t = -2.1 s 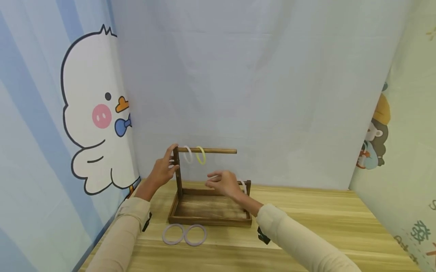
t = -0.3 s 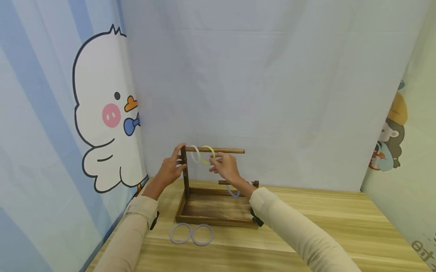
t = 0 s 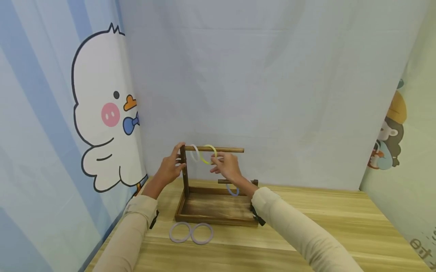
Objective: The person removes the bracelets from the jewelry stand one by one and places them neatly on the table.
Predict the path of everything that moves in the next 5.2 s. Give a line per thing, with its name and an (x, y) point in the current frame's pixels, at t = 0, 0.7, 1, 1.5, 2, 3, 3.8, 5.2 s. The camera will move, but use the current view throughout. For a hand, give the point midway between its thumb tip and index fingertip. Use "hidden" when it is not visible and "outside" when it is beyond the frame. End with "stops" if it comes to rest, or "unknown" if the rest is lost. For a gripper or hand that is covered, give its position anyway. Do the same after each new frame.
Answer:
yellow bracelet: (208, 154) (219, 155) (222, 156) (227, 156) (232, 156) (241, 156) (246, 158) (236, 171)
right hand: (208, 156) (218, 157) (222, 157) (227, 157) (232, 157) (240, 157) (246, 160) (238, 171)

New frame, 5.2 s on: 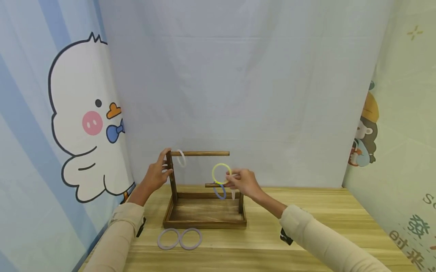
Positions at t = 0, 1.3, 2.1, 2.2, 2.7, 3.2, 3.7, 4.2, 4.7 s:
yellow bracelet: (221, 174) (214, 206) (212, 225) (212, 227) (212, 234) (210, 237) stops
right hand: (223, 174) (217, 201) (215, 221) (215, 223) (214, 228) (213, 228) (214, 228) (214, 229) (215, 225)

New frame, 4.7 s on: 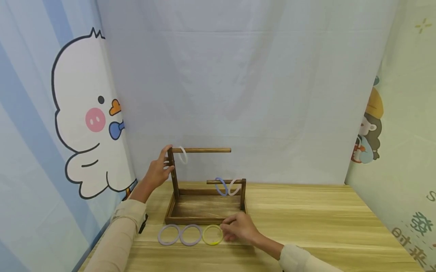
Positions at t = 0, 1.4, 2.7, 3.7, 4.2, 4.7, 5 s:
right hand: (218, 221) (203, 192) (195, 176) (188, 163) (186, 158) stops

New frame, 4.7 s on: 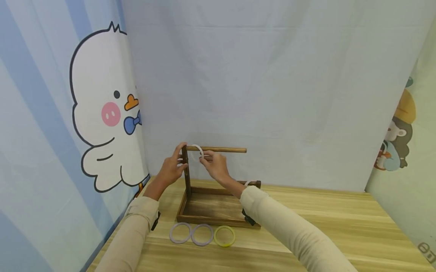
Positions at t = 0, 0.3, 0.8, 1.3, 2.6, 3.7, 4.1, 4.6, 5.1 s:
white bracelet: (195, 153) (197, 153) (205, 154) (212, 155) (231, 156) (242, 157) (246, 157) (249, 162) (251, 164)
right hand: (198, 155) (200, 154) (207, 154) (214, 155) (232, 157) (242, 157) (248, 157) (252, 162) (253, 164)

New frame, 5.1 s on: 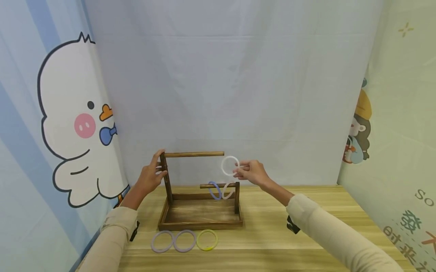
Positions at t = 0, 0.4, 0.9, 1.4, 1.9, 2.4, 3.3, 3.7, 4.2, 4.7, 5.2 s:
white bracelet: (230, 165) (228, 170) (227, 180) (230, 197) (230, 214) (229, 228) (228, 238) stops
right hand: (232, 166) (231, 169) (231, 178) (235, 192) (232, 208) (232, 220) (232, 228) (232, 229) (233, 229) (232, 227) (228, 221)

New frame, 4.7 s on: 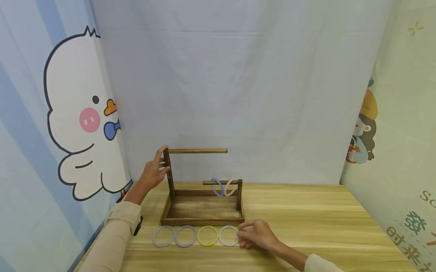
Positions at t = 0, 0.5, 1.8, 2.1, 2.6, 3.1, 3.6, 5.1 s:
blue bracelet: (217, 187) (217, 187) (217, 187) (217, 187) (217, 187) (214, 188) (212, 188) (194, 188)
right hand: (234, 224) (231, 218) (220, 195) (218, 194) (218, 190) (217, 190) (215, 190) (198, 188)

